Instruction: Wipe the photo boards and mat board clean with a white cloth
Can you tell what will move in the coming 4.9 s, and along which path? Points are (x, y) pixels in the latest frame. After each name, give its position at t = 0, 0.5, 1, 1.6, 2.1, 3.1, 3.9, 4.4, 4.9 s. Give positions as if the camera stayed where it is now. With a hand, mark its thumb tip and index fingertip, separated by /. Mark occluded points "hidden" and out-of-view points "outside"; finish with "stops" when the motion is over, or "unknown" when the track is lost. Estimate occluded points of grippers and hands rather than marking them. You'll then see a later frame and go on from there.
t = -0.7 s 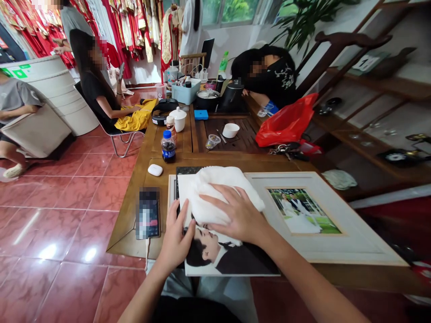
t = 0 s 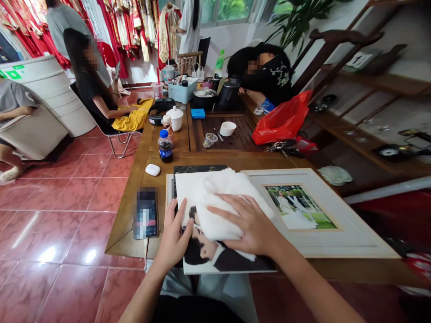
white cloth: (229, 202) (224, 181) (246, 230) (231, 178) (251, 222) (241, 226) (229, 217) (241, 200) (229, 197)
right hand: (222, 233)/(207, 208) (212, 203)/(207, 182) (243, 266)/(224, 237) (216, 191)/(216, 171) (243, 245)/(241, 215) (224, 257)/(213, 228) (207, 245)/(201, 215) (221, 219)/(219, 195) (209, 223)/(205, 196)

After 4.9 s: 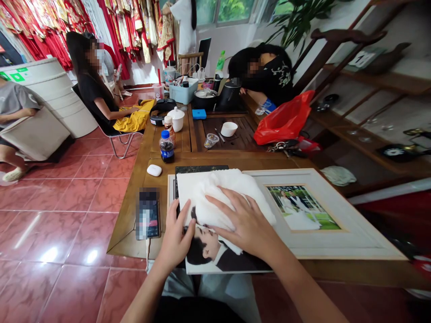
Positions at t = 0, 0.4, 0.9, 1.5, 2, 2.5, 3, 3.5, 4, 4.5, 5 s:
white cloth: (230, 197) (239, 190) (230, 192) (224, 181) (223, 181) (232, 186) (236, 189) (228, 202) (246, 209) (236, 227) (254, 228)
right hand: (211, 223)/(206, 196) (216, 210)/(217, 186) (211, 217)/(207, 190) (199, 201)/(199, 177) (200, 199)/(199, 177) (212, 204)/(211, 182) (216, 209)/(215, 185) (209, 229)/(204, 201) (231, 230)/(227, 203) (218, 262)/(207, 229) (240, 254)/(231, 225)

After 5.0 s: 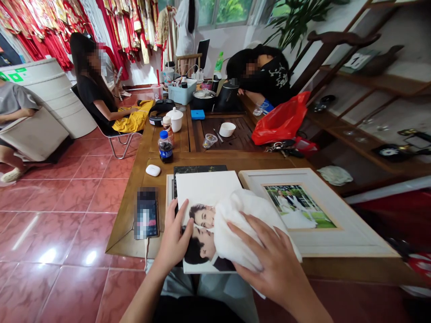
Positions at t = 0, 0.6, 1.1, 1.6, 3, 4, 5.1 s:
white cloth: (251, 227) (249, 232) (237, 225) (244, 207) (211, 183) (230, 185) (342, 207)
right hand: (238, 253)/(228, 224) (234, 262)/(223, 232) (220, 251)/(209, 223) (234, 227)/(233, 202) (189, 196)/(189, 175) (215, 203)/(214, 180) (318, 220)/(351, 199)

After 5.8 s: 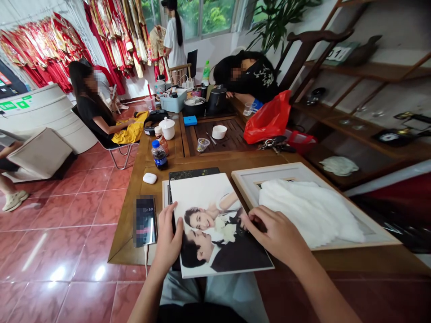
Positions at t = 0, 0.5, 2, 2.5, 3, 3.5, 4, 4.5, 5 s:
white wedding portrait photo board: (217, 221) (216, 222) (289, 214) (226, 232) (213, 227) stops
left hand: (179, 218)/(178, 204) (175, 216)/(176, 217) (187, 204)/(193, 196) (174, 232)/(179, 236) (171, 232)/(174, 238) (173, 232)/(175, 234) (182, 226)/(186, 228) (184, 227)/(191, 213) (183, 227)/(189, 213)

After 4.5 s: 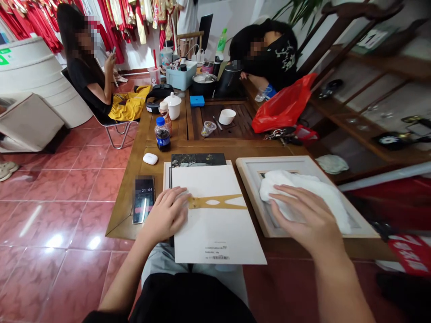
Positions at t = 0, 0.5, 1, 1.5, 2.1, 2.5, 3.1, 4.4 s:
white cloth: (304, 197) (304, 199) (264, 234) (236, 231) (240, 228) (236, 229) (247, 226) (236, 226)
right hand: (272, 201)/(269, 195) (275, 198)/(278, 182) (265, 260)/(263, 233) (211, 264)/(201, 233) (213, 260)/(207, 232) (207, 260)/(201, 230) (215, 253)/(214, 226) (205, 255)/(202, 228)

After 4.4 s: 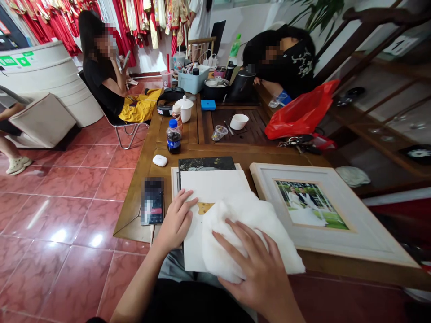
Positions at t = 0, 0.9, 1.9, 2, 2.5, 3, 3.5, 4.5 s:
white cloth: (249, 235) (255, 234) (255, 233) (242, 235) (250, 232) (236, 233) (258, 228) (255, 216)
right hand: (215, 263)/(212, 235) (223, 261)/(221, 233) (223, 258)/(219, 232) (213, 261)/(207, 233) (223, 258)/(217, 232) (206, 261)/(201, 232) (231, 242)/(230, 217) (232, 225)/(233, 202)

